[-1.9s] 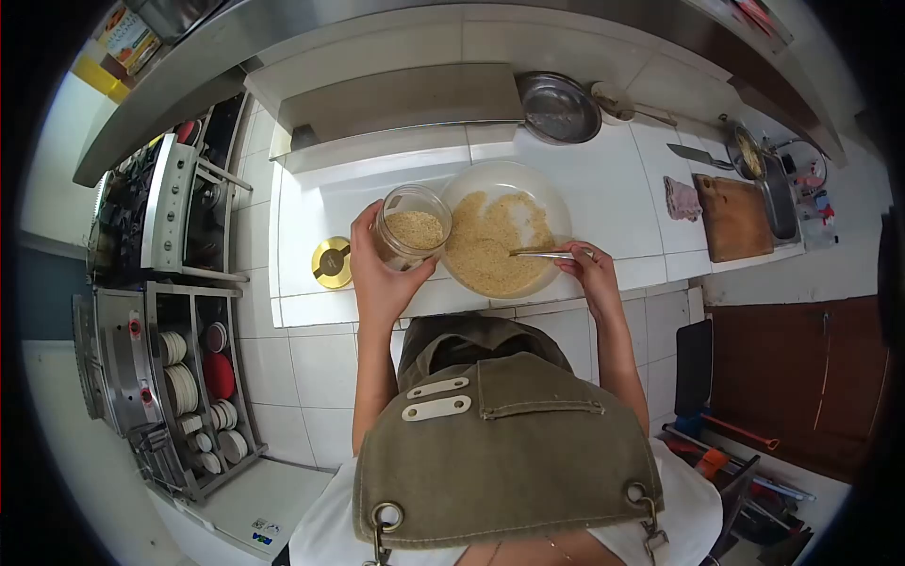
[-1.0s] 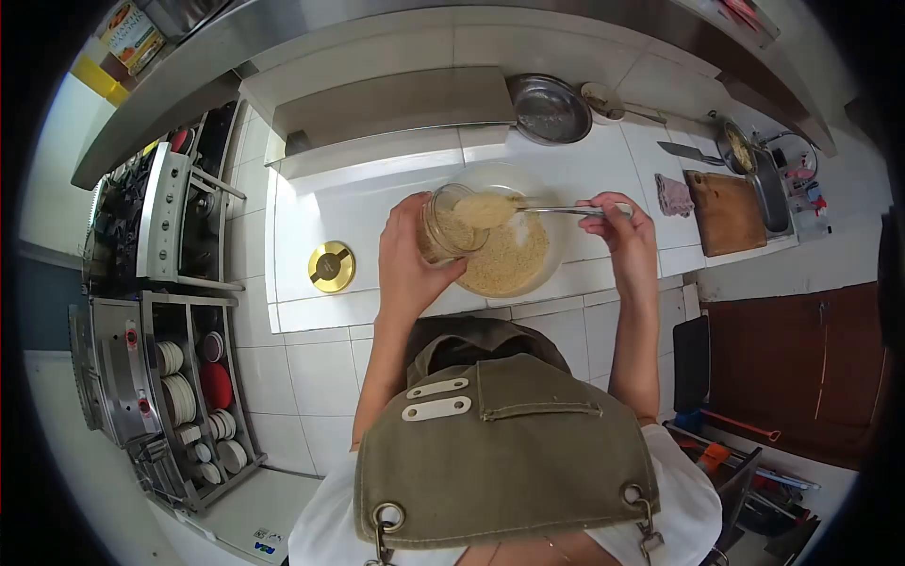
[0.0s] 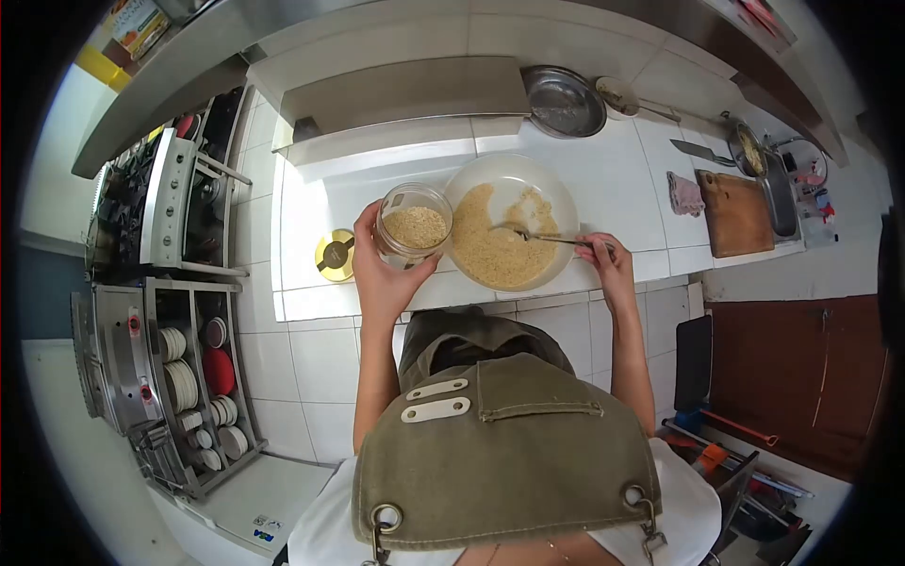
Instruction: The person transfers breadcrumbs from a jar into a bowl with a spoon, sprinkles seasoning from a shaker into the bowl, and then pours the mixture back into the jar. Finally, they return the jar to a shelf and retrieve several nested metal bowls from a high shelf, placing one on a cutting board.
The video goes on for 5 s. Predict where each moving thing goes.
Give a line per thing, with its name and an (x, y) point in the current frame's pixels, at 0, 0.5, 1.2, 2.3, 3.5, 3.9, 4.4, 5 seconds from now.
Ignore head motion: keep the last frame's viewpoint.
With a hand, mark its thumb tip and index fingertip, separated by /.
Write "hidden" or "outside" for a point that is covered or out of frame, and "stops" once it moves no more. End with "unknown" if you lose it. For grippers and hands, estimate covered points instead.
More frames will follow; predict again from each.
clear jar of crumbs: (413, 226) (422, 228) (469, 216) (412, 217) (450, 215) (468, 220) (451, 218) (421, 214)
long metal spoon: (546, 238) (531, 264) (577, 213) (513, 189) (575, 224) (575, 200) (581, 198) (546, 273)
left hand: (434, 255)/(380, 204) (442, 255)/(391, 203) (471, 249)/(451, 190) (433, 244)/(378, 197) (462, 244)/(423, 189) (478, 250)/(439, 190) (470, 250)/(425, 192) (444, 240)/(385, 196)
right hand: (599, 236)/(586, 237) (582, 271)/(569, 271) (637, 227)/(623, 225) (557, 168)/(545, 173) (633, 221)/(620, 223) (643, 201)/(626, 202) (636, 214)/(621, 211) (590, 276)/(578, 274)

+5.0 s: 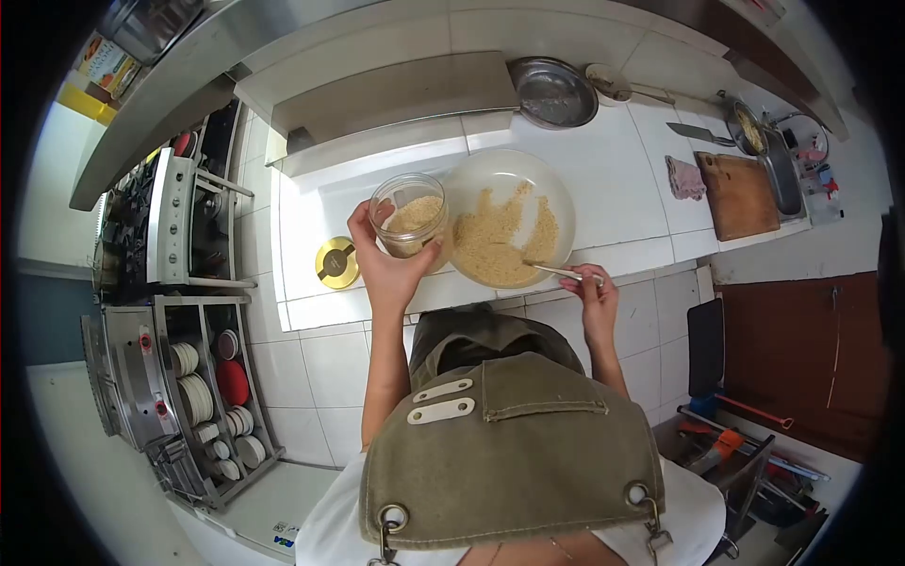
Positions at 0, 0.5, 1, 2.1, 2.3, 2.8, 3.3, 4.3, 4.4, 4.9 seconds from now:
clear jar of crumbs: (412, 218) (429, 227) (423, 200) (468, 221) (462, 220) (391, 221) (398, 225) (461, 208) (448, 208) (421, 227)
long metal spoon: (544, 267) (560, 235) (558, 230) (547, 210) (538, 221) (546, 209) (520, 267) (540, 202) (579, 186) (585, 234)
left hand: (437, 242)/(375, 203) (444, 255)/(392, 195) (436, 240)/(390, 156) (477, 251)/(448, 193) (478, 251)/(440, 192) (419, 249)/(359, 202) (426, 251)/(366, 206) (482, 244)/(431, 184) (471, 242)/(420, 186) (446, 254)/(390, 210)
right hand: (590, 268)/(577, 267) (613, 240)/(601, 239) (610, 236)/(599, 234) (616, 213)/(599, 213) (610, 243)/(593, 236) (597, 226)/(585, 222) (570, 274)/(557, 274) (620, 220)/(601, 215) (644, 213)/(628, 207) (633, 248)/(621, 244)

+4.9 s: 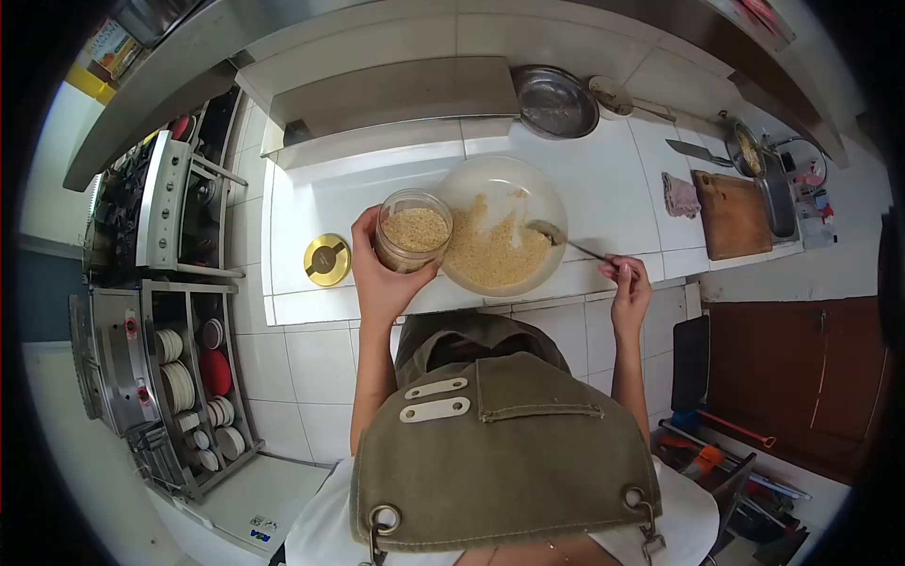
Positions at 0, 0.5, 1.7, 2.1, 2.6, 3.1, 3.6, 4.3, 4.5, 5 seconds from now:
clear jar of crumbs: (413, 231) (411, 246) (474, 213) (436, 212) (368, 219) stops
long metal spoon: (577, 246) (509, 267) (574, 202) (581, 199) (548, 226) (536, 228) stops
steel shaker body: hidden hidden hidden (161, 2) (161, 2) (161, 2) (161, 2) (297, 273) (326, 327) (358, 310)
perforated steel shaker lid: hidden hidden hidden hidden hidden hidden hidden (323, 260) (336, 315) (541, 190)
left hand: (436, 258)/(383, 211) (436, 273)/(380, 225) (487, 246)/(445, 183) (460, 242)/(398, 193) (390, 238)/(333, 217) (339, 247)/(286, 214) (214, 263)/(213, 276) (362, 281)/(342, 240) (368, 344)/(375, 288) (397, 352)/(419, 311)
right hand: (624, 263)/(613, 258) (556, 270)/(545, 270) (643, 208)/(626, 208) (645, 243)/(630, 232) (597, 249)/(586, 245) (632, 199)/(647, 182) unknown

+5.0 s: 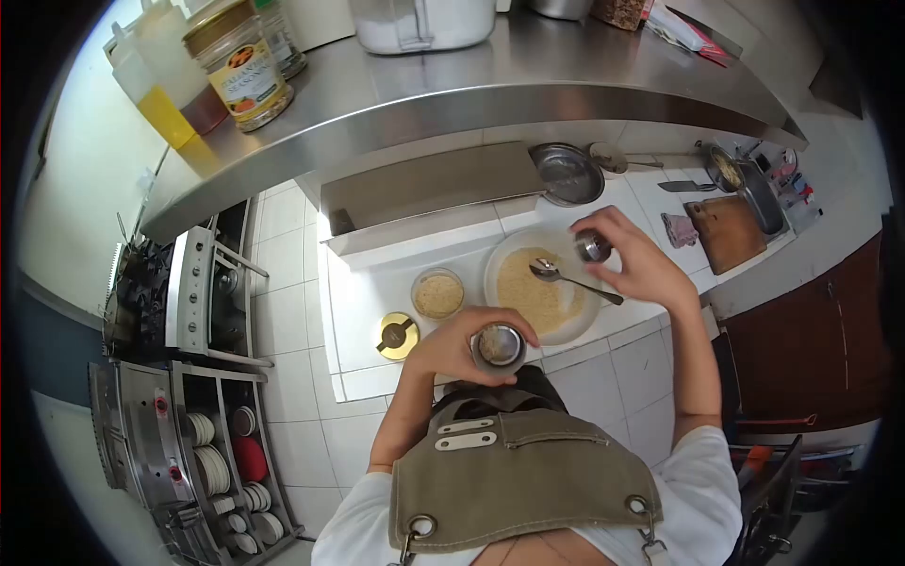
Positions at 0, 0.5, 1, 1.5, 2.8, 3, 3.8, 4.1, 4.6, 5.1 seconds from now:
long metal spoon: (574, 282) (574, 282) (584, 275) (561, 274) (603, 273) (596, 271) (591, 256) (574, 289) (558, 331) (607, 290)
steel shaker body: (498, 347) (525, 312) (511, 329) (512, 327) (536, 291) (537, 293) (520, 300) (521, 312) (522, 308) (536, 298)
perforated steel shaker lid: (593, 246) (621, 264) stops
left hand: (512, 386)/(527, 348) (541, 321)/(516, 294) (524, 332)/(496, 316) (518, 336)/(509, 316) (548, 307)/(529, 274) (553, 308)/(535, 274) (535, 314)/(509, 284) (532, 321)/(513, 302) (535, 315)/(515, 297) (544, 312)/(525, 282)
right hand: (595, 273)/(582, 238) (618, 274)/(622, 249) (615, 278)/(608, 277) (589, 279)/(581, 276) (657, 252)/(642, 264) (645, 242)/(631, 256) (628, 261)/(615, 261) (615, 294)/(602, 295) (601, 332)/(586, 335) (653, 292)/(637, 296)

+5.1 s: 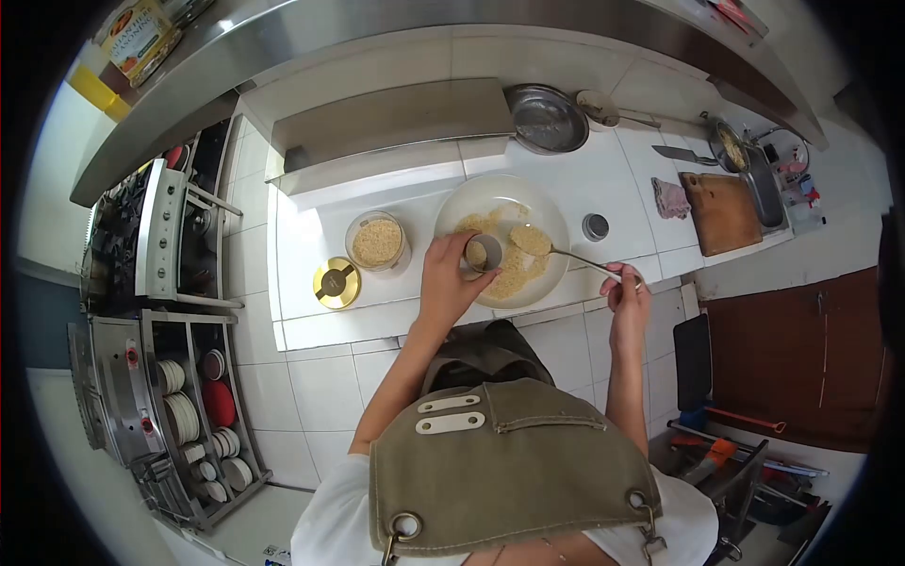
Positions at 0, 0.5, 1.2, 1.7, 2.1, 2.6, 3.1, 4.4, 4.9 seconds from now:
long metal spoon: (571, 255) (548, 248) (564, 246) (508, 294) (534, 267) (566, 241) (567, 209) (536, 277) (561, 247)
steel shaker body: (481, 255) (491, 249) (452, 262) (442, 261) (451, 254) (494, 242) (467, 240) (462, 241) (487, 249)
left hand: (494, 271)/(474, 234) (502, 265)/(489, 228) (474, 273)/(449, 241) (466, 276)/(443, 244) (476, 267)/(447, 232) (510, 260)/(496, 220) (493, 257)/(465, 219) (483, 253)/(446, 226) (502, 265)/(484, 230)
right hand: (628, 265)/(608, 267) (601, 240)/(583, 247) (608, 267)/(595, 265) (554, 306)/(539, 308) (586, 280)/(569, 281) (635, 235)/(612, 242) (613, 226)/(599, 225) (584, 290)/(567, 289) (626, 238)/(606, 246)

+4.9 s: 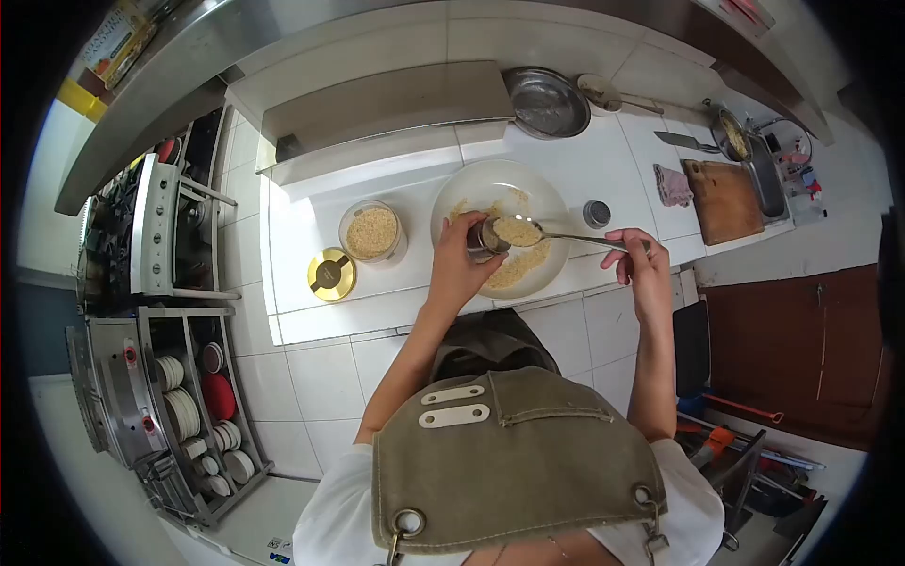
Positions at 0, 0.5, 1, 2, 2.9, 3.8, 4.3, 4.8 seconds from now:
long metal spoon: (564, 236) (568, 202) (506, 209) (534, 286) (572, 233) (560, 199) (532, 241) (514, 242)
steel shaker body: (486, 238) (473, 231) (437, 242) (441, 242) (467, 232) (450, 214) (442, 223) (448, 227)
left hand: (502, 255)/(484, 218) (495, 248)/(462, 214) (460, 256)/(424, 227) (462, 258)/(431, 228) (484, 248)/(460, 211) (470, 231)/(438, 197) (463, 241)/(431, 207) (467, 245)/(436, 210)
right hand: (632, 229)/(610, 236) (621, 209)/(607, 210) (550, 206)/(537, 207) (576, 301)/(563, 298) (639, 240)/(614, 244) (606, 210)/(594, 208) (580, 242)/(569, 241) (560, 229)/(549, 228)

